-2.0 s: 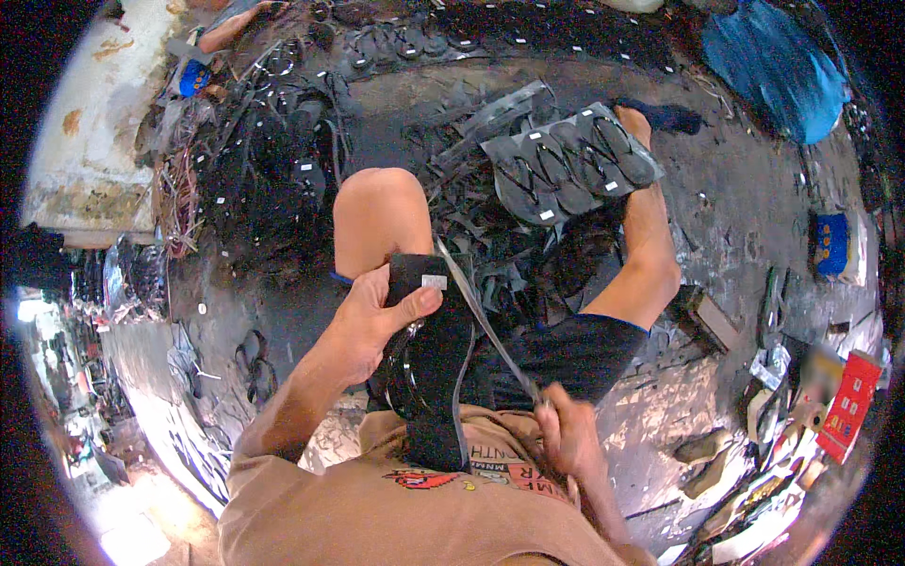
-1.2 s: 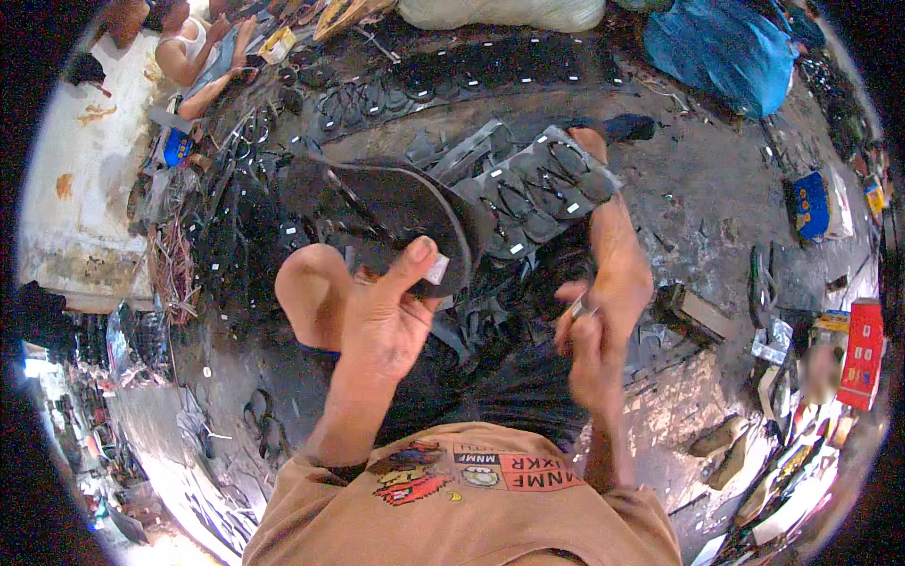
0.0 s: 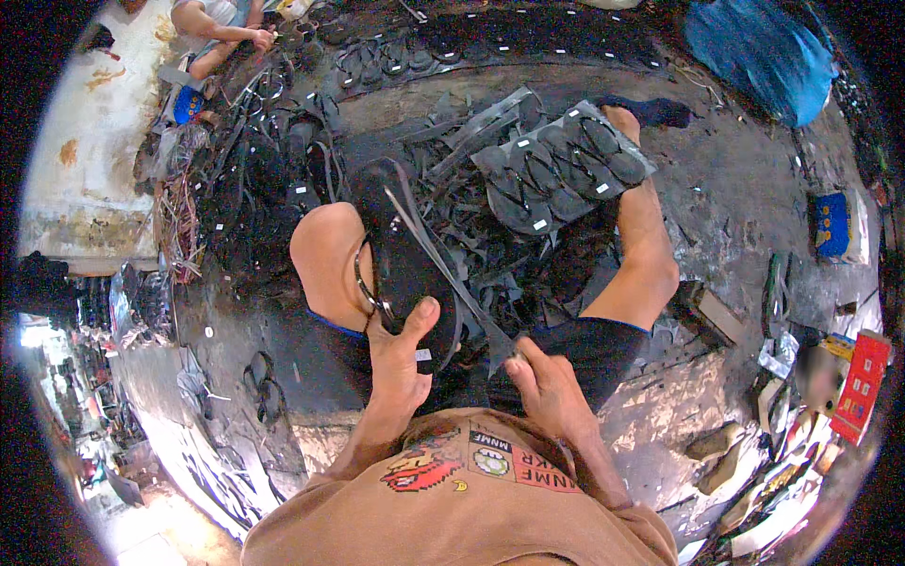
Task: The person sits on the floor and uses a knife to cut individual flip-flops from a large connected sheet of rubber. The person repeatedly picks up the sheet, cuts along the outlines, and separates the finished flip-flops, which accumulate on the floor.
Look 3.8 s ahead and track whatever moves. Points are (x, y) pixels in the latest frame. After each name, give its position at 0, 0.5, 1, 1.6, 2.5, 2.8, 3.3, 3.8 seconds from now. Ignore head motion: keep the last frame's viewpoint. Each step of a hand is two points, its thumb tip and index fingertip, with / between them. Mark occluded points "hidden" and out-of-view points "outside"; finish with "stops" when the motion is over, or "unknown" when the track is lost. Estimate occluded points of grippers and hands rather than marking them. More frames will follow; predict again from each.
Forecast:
long knife: (460, 290) (459, 177) (522, 148) (468, 300) (527, 320) (515, 286) (686, 332) (715, 322)
black flip-flop: (407, 266) (423, 281) (455, 329) (414, 366) (414, 226) (428, 256) (268, 183) hidden
left hand: (429, 302)/(418, 281) (441, 329)/(435, 309) (465, 283)/(437, 227) (433, 302)/(436, 287) (442, 233)/(433, 212) (468, 288)/(455, 262) (323, 188)/(307, 173) (544, 192)/(500, 202)
right hand: (508, 364)/(512, 349) (460, 184)/(468, 190) (485, 256)/(492, 235) (529, 350)/(533, 336) (555, 388)/(550, 381) (562, 354)/(569, 344) (702, 312)/(673, 314) (709, 340)/(682, 342)

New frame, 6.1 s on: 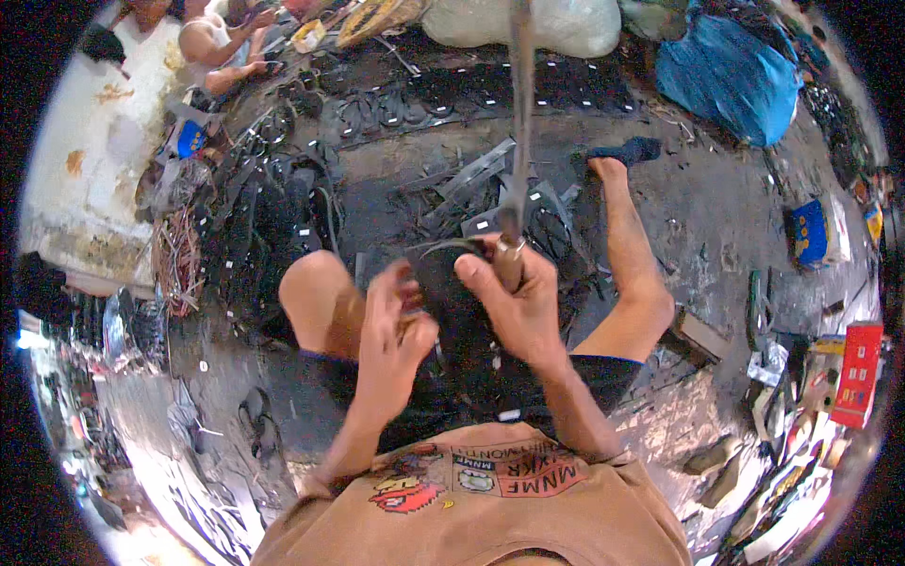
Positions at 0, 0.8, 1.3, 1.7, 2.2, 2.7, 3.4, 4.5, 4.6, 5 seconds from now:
long knife: (518, 170) (462, 296) (524, 230) (569, 353) (504, 305) (494, 270) (442, 296) (475, 398) (476, 400) (400, 284)
black flip-flop: (474, 328) (423, 362) (442, 282) (443, 214) (424, 245) (425, 271) (418, 269) (420, 386) (422, 384) (426, 371)
left hand: (454, 325)/(424, 282) (442, 299)/(446, 295) (414, 238)/(404, 226) (463, 216)/(470, 212) (456, 270)/(452, 251) (460, 317)/(453, 287) (419, 281)/(426, 294) (403, 306)/(419, 311) (409, 311)/(422, 314) (441, 319)/(442, 318)
right hand: (463, 257)/(467, 241) (524, 334)/(523, 328) (532, 233)/(522, 230) (567, 349)/(558, 337) (541, 362)/(549, 353) (492, 282)/(491, 284) (479, 337)/(490, 334) (527, 453)/(521, 440) (527, 459)/(525, 448) (467, 303)/(460, 283)

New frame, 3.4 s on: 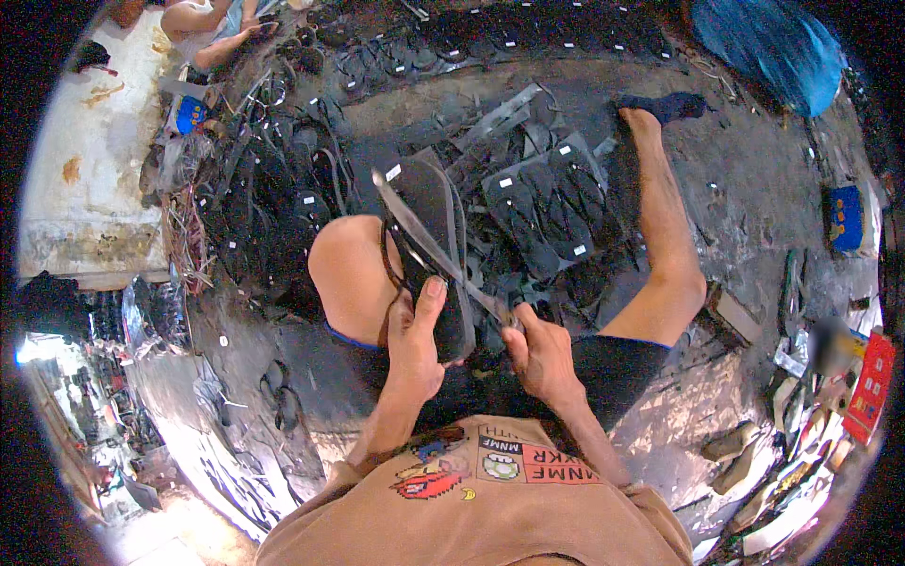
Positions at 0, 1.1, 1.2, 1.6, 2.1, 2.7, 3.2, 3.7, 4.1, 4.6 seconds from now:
long knife: (460, 280) (497, 394) (498, 395) (408, 278) (597, 382) (489, 300) (681, 285) (727, 331) (695, 270) (646, 253)
rubber sheet of flip-flops: (552, 205) (552, 205) (552, 205) (552, 205) (552, 205) (552, 205) (552, 205) (545, 197) (538, 192) (552, 185)
black flip-flop: (428, 259) (435, 400) (436, 399) (440, 386) (438, 245) (435, 290) (234, 218) hidden hidden hidden
left hand: (430, 277)/(440, 285) (411, 314)/(430, 312) (417, 320)/(435, 317) (455, 328)/(458, 319) (467, 285)/(448, 253) (477, 353)/(462, 313) (313, 244)/(310, 217) (553, 236)/(511, 239) (532, 214)/(495, 208) (535, 206)/(493, 190)
right hand: (501, 328)/(514, 322) (549, 455)/(544, 438) (548, 460)/(547, 446) (487, 301)/(479, 272) (601, 382)/(587, 364) (541, 360)/(551, 356) (676, 267)/(661, 280) (728, 340)/(707, 335) (683, 299)/(660, 298) (630, 286)/(613, 282)

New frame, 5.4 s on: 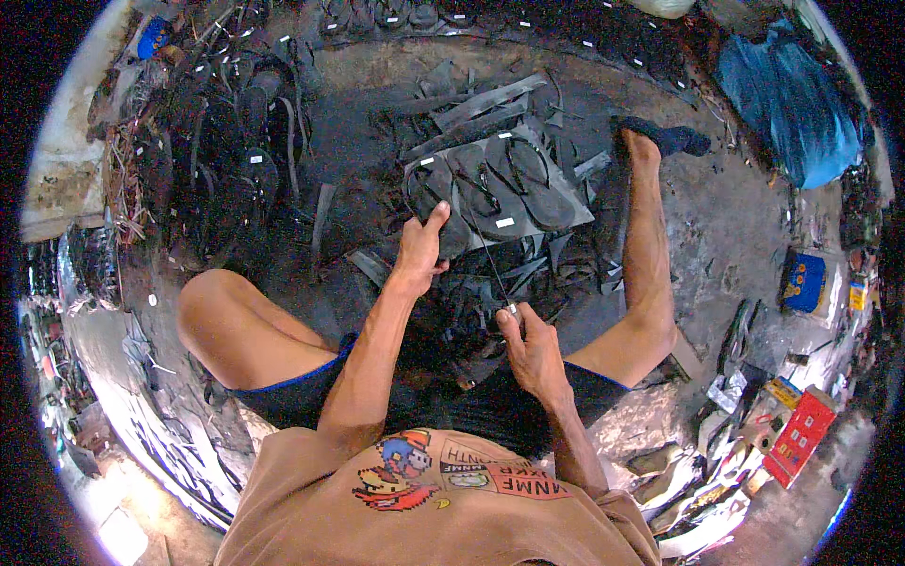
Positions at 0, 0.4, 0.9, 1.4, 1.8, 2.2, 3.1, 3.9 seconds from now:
long knife: (498, 280) (500, 270) (443, 172) (460, 181) (477, 192) (626, 255) (387, 321) (533, 350)
rubber sheet of flip-flops: (498, 188) (500, 188) (506, 180) (513, 187) (540, 201) stops
black flip-flop: hidden hidden hidden hidden (379, 279) (430, 430) (404, 434) (442, 246)
left hand: (447, 203)/(446, 226) (455, 216)/(456, 235) (451, 210)/(455, 234) (445, 216)/(450, 246) (389, 336)/(373, 314) (444, 364)/(448, 317) (437, 395)/(433, 362) (464, 227)/(472, 207)
right hand: (503, 314)/(511, 320) (496, 275)/(515, 295) (493, 242)/(496, 234) (469, 206)/(480, 192) (458, 194)/(449, 201) (545, 400)/(539, 357) (488, 366)/(482, 308) (535, 407)/(530, 392)

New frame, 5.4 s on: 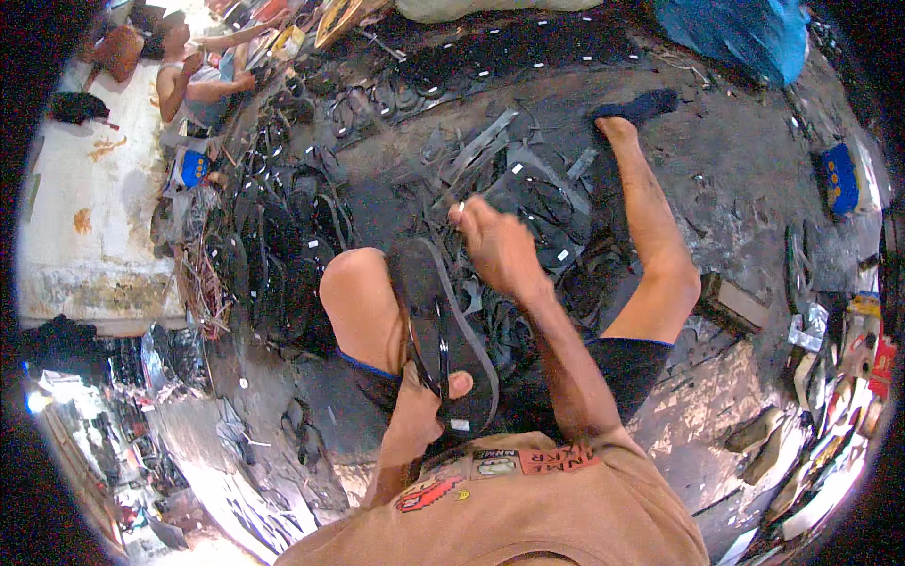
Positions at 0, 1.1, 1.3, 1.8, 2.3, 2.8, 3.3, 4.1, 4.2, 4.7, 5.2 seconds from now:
long knife: (461, 208) (508, 361) (469, 321) (614, 354) (534, 329) (547, 363) (809, 292) (697, 356) (669, 319) (521, 304) (525, 282)
rubber sheet of flip-flops: (540, 209) (540, 209) (540, 209) (540, 209) (540, 209) (540, 209) (540, 209) (536, 222) (499, 230) (483, 225) (480, 225)
black flip-flop: (443, 335) (452, 425) (479, 441) (424, 269) (432, 302) (441, 301) (188, 293) hidden hidden hidden hidden
left hand: (455, 357)/(451, 335) (458, 357)/(428, 323) (519, 396)/(500, 344) (457, 273)/(455, 258) (476, 333)/(461, 297) (509, 372)/(494, 332) (217, 243)/(237, 224) (505, 229)/(504, 236) (474, 237)/(479, 243) (470, 248)/(469, 257) (473, 253)/(474, 261)
right hand: (463, 213)/(475, 217) (561, 413)/(567, 406) (543, 359)/(547, 358) (614, 352)/(602, 339) (575, 389)/(581, 374) (556, 344)/(546, 349) (735, 291)/(717, 289) (707, 336)/(697, 331) (654, 321)/(652, 311) (524, 328)/(539, 333) (518, 283)/(531, 286)

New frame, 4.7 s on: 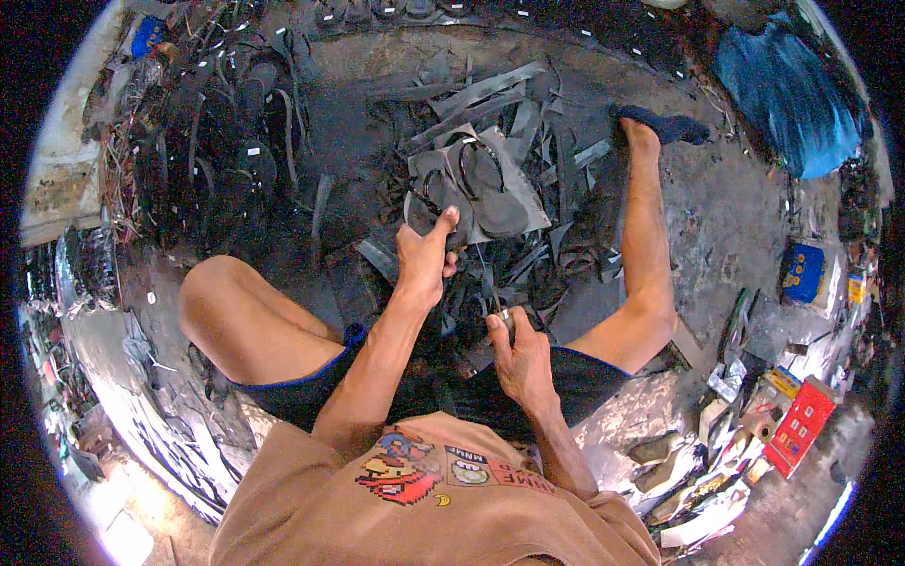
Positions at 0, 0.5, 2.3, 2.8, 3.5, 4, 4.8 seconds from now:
long knife: (493, 290) (495, 258) (471, 389) (425, 299) (563, 266) (502, 301) (433, 308)
rubber sheet of flip-flops: (478, 188) (475, 188) (509, 232) stops
black flip-flop: hidden hidden (412, 449) (413, 422) (455, 182) (425, 270) (399, 277)
left hand: (454, 210)/(447, 218) (456, 218)/(452, 225) (403, 369)/(429, 350) (450, 361)/(446, 323) (497, 164)/(491, 141) (460, 295)/(456, 251) (405, 298)/(411, 290)
right hand: (492, 319)/(503, 325) (489, 260)/(498, 263) (502, 454)/(506, 439) (527, 359)/(526, 316) (562, 288)/(550, 261) (550, 388)/(556, 373) (476, 386)/(484, 371)

